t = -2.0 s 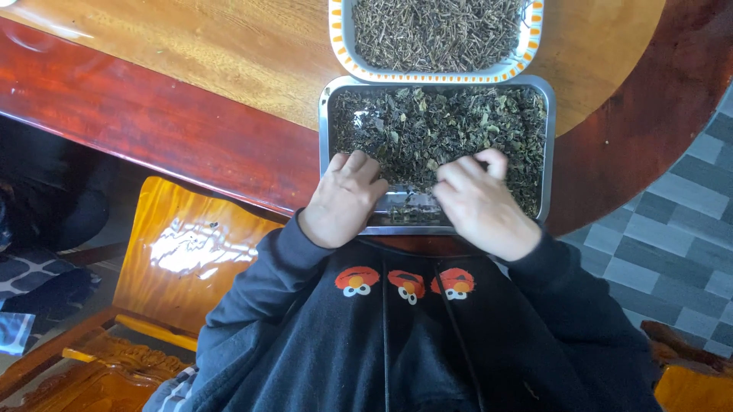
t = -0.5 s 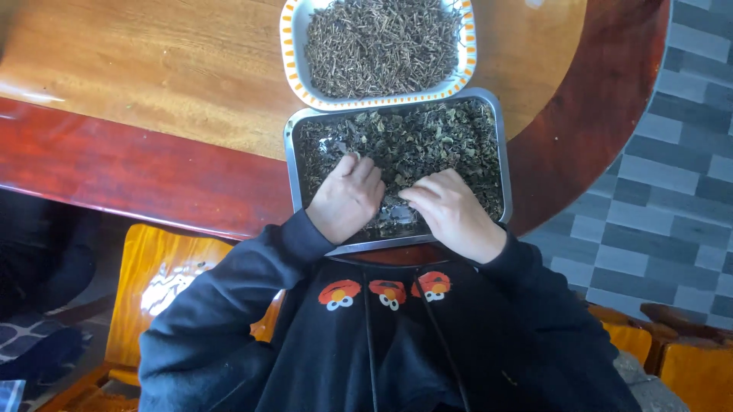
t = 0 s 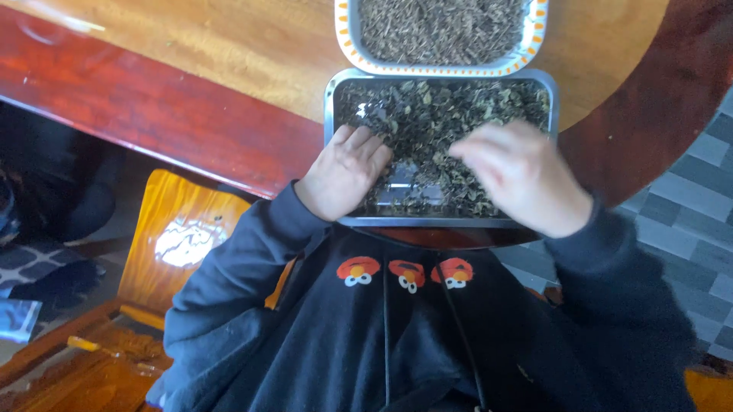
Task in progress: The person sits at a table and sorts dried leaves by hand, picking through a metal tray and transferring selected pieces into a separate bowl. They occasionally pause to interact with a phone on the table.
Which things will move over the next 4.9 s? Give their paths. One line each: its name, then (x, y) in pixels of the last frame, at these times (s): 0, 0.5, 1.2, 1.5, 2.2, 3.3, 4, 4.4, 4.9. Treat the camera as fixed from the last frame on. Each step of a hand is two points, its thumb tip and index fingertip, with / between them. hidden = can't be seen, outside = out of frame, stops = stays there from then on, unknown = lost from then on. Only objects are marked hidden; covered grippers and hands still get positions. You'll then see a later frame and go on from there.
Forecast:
left hand: (386, 163)/(376, 161) (372, 158)/(393, 136) (395, 169)/(399, 171) (401, 163)/(398, 172) (393, 152)/(394, 160) (400, 154)/(398, 155) (372, 149)/(376, 162) (431, 179)/(440, 162) (384, 147)/(391, 147)
right hand: (465, 154)/(455, 156) (437, 109)/(444, 111) (455, 170)/(454, 171) (467, 173)/(463, 176) (464, 157)/(463, 159) (460, 148)/(457, 147) (478, 152)/(462, 156) (458, 157)/(441, 161) (444, 161)/(439, 164)

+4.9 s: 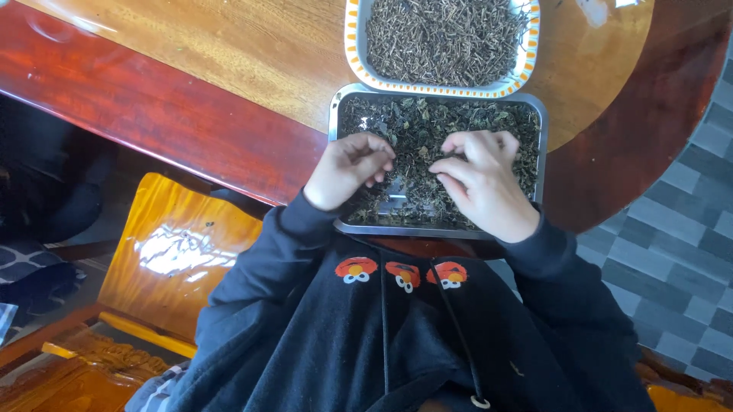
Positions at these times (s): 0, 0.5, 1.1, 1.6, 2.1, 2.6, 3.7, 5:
left hand: (386, 156)/(392, 156) (379, 162)/(388, 158) (397, 174)/(403, 173) (385, 174)/(392, 174) (393, 179)/(392, 179) (388, 182)/(388, 179) (378, 162)/(376, 170) (394, 203)/(394, 186)
right hand: (443, 172)/(438, 174) (419, 173)/(414, 178) (446, 183)/(438, 182) (449, 176)/(444, 171) (461, 177)/(454, 176) (457, 185)/(447, 177) (492, 108)/(481, 75) (420, 186)/(417, 176)

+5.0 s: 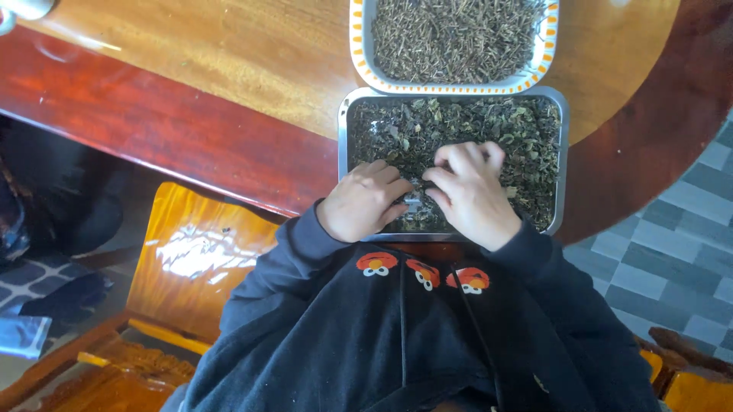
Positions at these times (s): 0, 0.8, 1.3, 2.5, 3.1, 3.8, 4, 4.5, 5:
left hand: (406, 208)/(405, 191) (434, 215)/(425, 202) (434, 214)/(424, 209) (419, 202)/(417, 202) (412, 197)/(410, 194) (403, 194)/(397, 192) stops
right hand: (432, 189)/(429, 179) (430, 204)/(431, 205) (433, 208)/(435, 207) (494, 193)/(471, 174) (508, 170)/(501, 152) (434, 180)/(434, 164) (443, 176)/(443, 176) (468, 163)/(464, 165) (459, 176)/(455, 175)

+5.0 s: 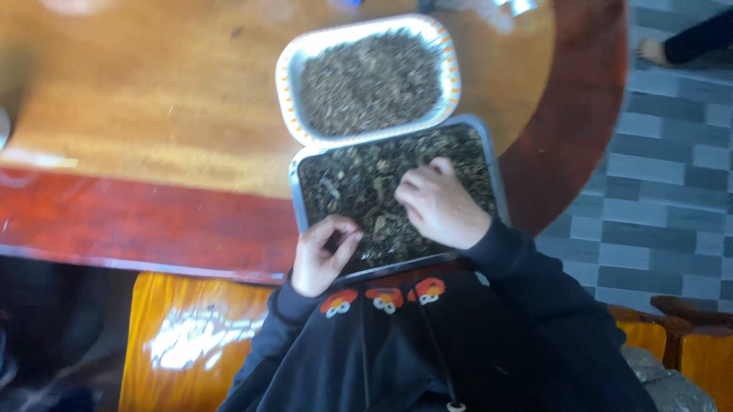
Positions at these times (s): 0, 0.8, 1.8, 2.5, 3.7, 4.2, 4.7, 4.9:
thin dried stem: hidden (411, 72) (447, 106) stops
left hand: (360, 233)/(356, 233) (356, 228)/(354, 227) (253, 29)/(258, 33) (266, 5)/outside (286, 8)/outside (285, 9)/outside outside outside
right hand: (410, 204)/(406, 204) (420, 66)/(419, 78) (457, 100)/(452, 104) stops

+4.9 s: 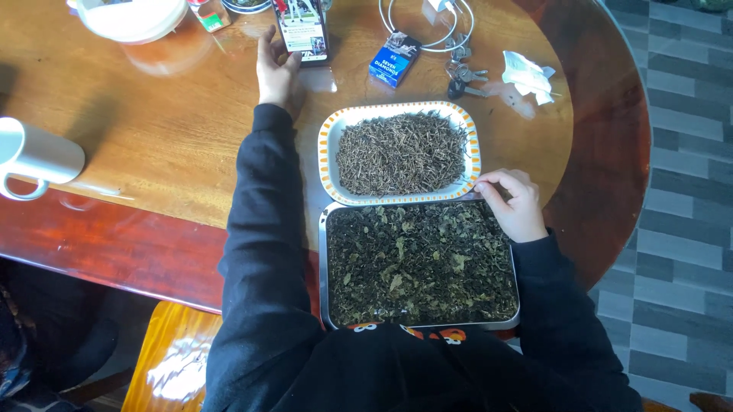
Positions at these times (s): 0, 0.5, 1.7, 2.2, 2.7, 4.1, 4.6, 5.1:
left hand: (297, 52)/(275, 28) (289, 38)/(289, 41) (273, 42)/(288, 38) (280, 66)/(275, 42) (287, 47)/(286, 33) (317, 51)/(282, 34) (289, 37)/(279, 31) (283, 38)/(284, 36)

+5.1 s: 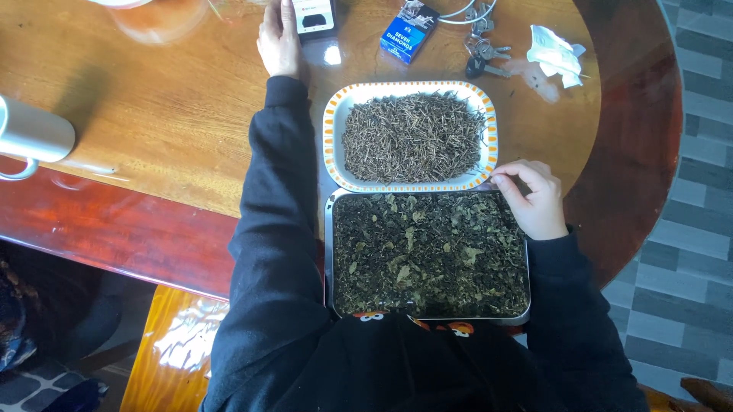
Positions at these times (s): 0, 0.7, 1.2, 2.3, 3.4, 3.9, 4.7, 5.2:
thin dried stem: (486, 174) (486, 175) (484, 175) (488, 175) (488, 175) (487, 174) (488, 172) (504, 179)
left hand: (284, 4)/(286, 1) (280, 4)/(294, 19) (293, 11)/(292, 11) (279, 7)/(287, 2) (282, 6)/(288, 1) (322, 6)/(287, 6) (209, 18)/(222, 8) (286, 207)/(293, 207)
right hand: (495, 176)/(496, 176) (495, 176)/(495, 177) (495, 176)/(495, 177) (497, 175)/(496, 176) (497, 176)/(496, 176) (496, 176)/(495, 175) (498, 171)/(497, 172) (513, 173)/(509, 177)

